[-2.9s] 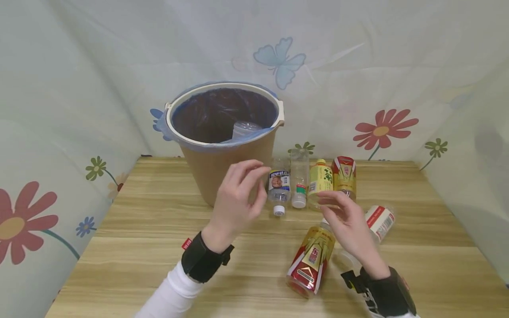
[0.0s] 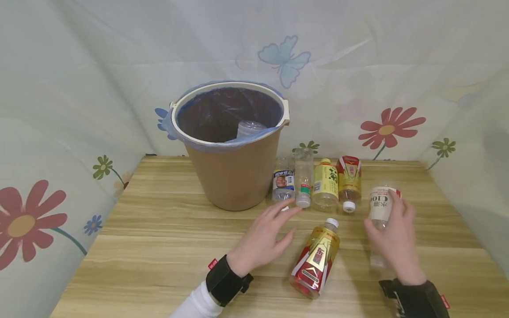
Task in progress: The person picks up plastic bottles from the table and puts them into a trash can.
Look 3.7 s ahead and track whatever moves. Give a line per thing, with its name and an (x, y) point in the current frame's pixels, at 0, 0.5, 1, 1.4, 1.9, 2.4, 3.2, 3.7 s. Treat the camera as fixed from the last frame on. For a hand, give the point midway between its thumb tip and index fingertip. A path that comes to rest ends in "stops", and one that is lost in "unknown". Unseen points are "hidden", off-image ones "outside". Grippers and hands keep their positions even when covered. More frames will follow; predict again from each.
clear bottle with white C100 label: (381, 218) (352, 192) (311, 196) (293, 205) (278, 197) (270, 190) (275, 184) (271, 163)
left hand: (301, 217) (296, 203) (290, 196) (287, 193) (270, 184) (263, 180) (280, 189) (273, 161)
right hand: (379, 204) (351, 184) (312, 197) (298, 208) (295, 209) (293, 216) (301, 204) (315, 184)

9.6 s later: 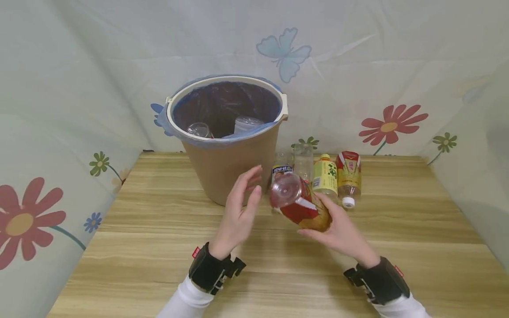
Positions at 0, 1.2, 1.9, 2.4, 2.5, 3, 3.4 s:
red and gold labeled bottle: (302, 203) (282, 198) (281, 197) (280, 187) (278, 182) (278, 137) (246, 76)
left hand: (264, 178) (278, 190) (281, 189) (282, 183) (281, 178) (281, 130) (248, 65)
right hand: (304, 212) (280, 218) (281, 220) (300, 199) (303, 195) (303, 185) (304, 167)

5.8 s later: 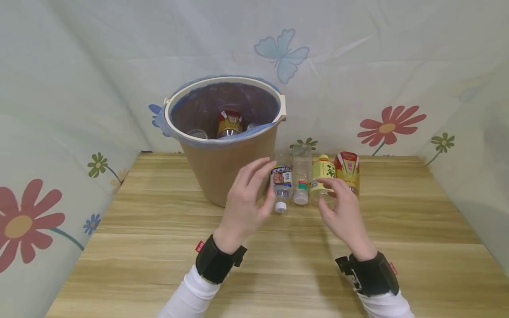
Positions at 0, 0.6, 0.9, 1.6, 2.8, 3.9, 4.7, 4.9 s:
red and gold labeled bottle: (348, 173) (348, 173) (348, 173) (347, 175) (353, 187) (357, 177) (317, 170) (307, 175)
left hand: (276, 174) (286, 194) (287, 194) (287, 195) (287, 195) (288, 195) (283, 186) (280, 183)
right hand: (322, 187) (342, 182) (345, 183) (342, 186) (350, 174) (357, 174) (320, 171) (310, 177)

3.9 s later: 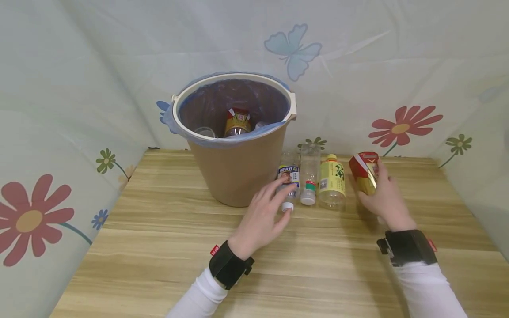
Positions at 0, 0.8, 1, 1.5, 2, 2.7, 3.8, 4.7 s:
red and gold labeled bottle: (367, 178) (327, 172) (317, 177) (297, 192) (286, 190) (286, 185) (292, 168) (230, 59)
left hand: (296, 196) (291, 187) (289, 184) (279, 179) (276, 177) (284, 186) (293, 171) (232, 65)
right hand: (368, 176) (330, 172) (320, 179) (303, 195) (298, 203) (292, 205) (315, 173) (309, 163)

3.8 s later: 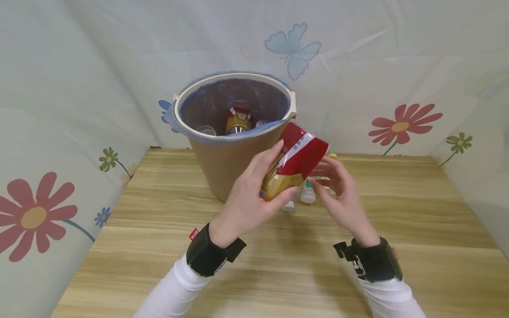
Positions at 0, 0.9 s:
red and gold labeled bottle: (291, 165) (230, 59)
left hand: (292, 168) (232, 64)
right hand: (315, 171) (308, 161)

